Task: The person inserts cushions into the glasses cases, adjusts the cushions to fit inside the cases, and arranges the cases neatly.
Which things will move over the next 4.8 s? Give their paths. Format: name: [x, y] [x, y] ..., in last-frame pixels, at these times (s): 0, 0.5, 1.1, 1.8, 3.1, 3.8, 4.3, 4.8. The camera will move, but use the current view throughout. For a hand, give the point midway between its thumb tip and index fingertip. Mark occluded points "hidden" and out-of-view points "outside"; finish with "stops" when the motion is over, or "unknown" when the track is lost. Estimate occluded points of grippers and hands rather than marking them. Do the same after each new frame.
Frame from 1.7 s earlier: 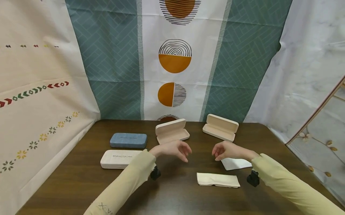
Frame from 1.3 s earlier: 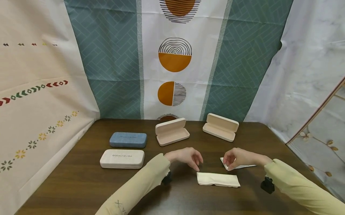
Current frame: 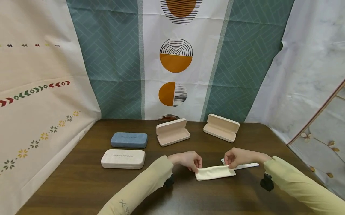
pale yellow folded cloth: [215, 173] [206, 162] [195, 146] [183, 139] [175, 136] stops
left hand: [197, 171] [189, 162] [179, 145] [170, 138] [162, 140] [161, 140] [158, 133] [158, 127]
right hand: [227, 168] [218, 157] [208, 142] [193, 133] [185, 132] [185, 134] [188, 126] [186, 120]

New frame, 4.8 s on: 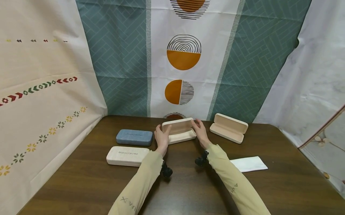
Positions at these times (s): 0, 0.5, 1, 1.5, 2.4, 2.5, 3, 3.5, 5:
right hand: [192, 119] [190, 119] [190, 120] [190, 123] [191, 126] [191, 127] [190, 128] stops

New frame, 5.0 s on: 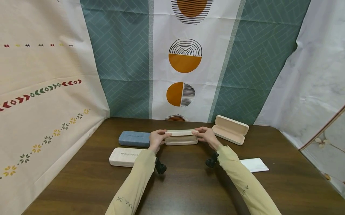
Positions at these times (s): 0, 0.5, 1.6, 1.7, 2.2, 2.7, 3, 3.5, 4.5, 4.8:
left hand: [168, 132] [167, 133] [169, 138] [168, 139] [166, 137] [176, 131] [198, 140] [224, 157] [230, 163] [230, 163]
right hand: [192, 131] [192, 132] [195, 140] [195, 140] [197, 139] [223, 137] [239, 144] [253, 155] [255, 160] [254, 160]

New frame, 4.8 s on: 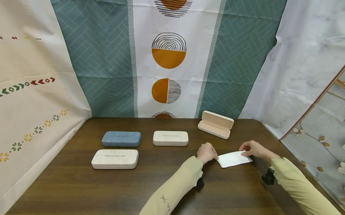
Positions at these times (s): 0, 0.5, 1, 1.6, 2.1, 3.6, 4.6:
white folded cloth: [234, 159] [228, 156] [227, 153] [220, 144] [216, 143] [215, 129] [214, 128]
left hand: [216, 158] [210, 154] [211, 157] [203, 142] [200, 141] [201, 127] [200, 126]
right hand: [239, 154] [237, 152] [236, 146] [234, 141] [227, 141] [225, 132] [225, 131]

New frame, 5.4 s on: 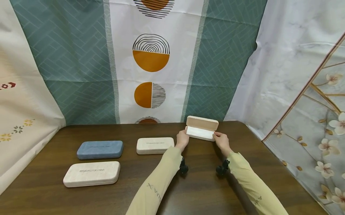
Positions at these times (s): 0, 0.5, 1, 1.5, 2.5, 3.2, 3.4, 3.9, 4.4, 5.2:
white folded cloth: [201, 133] [200, 134] [200, 135] [199, 138] [202, 142] stops
cream glasses case: [202, 128] [200, 130] [199, 131] [199, 133] [201, 137] [202, 136] [201, 137] [201, 137] [202, 140] [202, 141]
left hand: [186, 132] [186, 137] [185, 143] [185, 143] [185, 138] [187, 125] [188, 126] [188, 129] [188, 133] [189, 136]
right hand: [213, 134] [213, 131] [212, 132] [213, 134] [216, 132] [213, 124] [211, 125] [212, 127] [212, 132] [213, 133]

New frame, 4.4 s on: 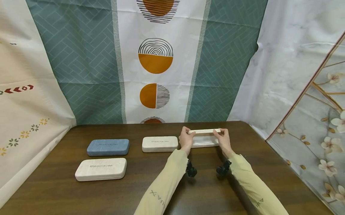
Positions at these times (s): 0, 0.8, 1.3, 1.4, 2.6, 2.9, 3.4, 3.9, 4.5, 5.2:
cream glasses case: [204, 138] [205, 139] [205, 139] [204, 139] [208, 146] [208, 151] [204, 157] [190, 161] [172, 164] [162, 166]
left hand: [191, 132] [192, 135] [192, 136] [192, 136] [194, 146] [194, 152] [189, 158] [174, 161] [155, 164] [144, 165]
right hand: [215, 131] [216, 132] [215, 133] [215, 133] [219, 144] [220, 149] [218, 154] [205, 158] [188, 162] [176, 164]

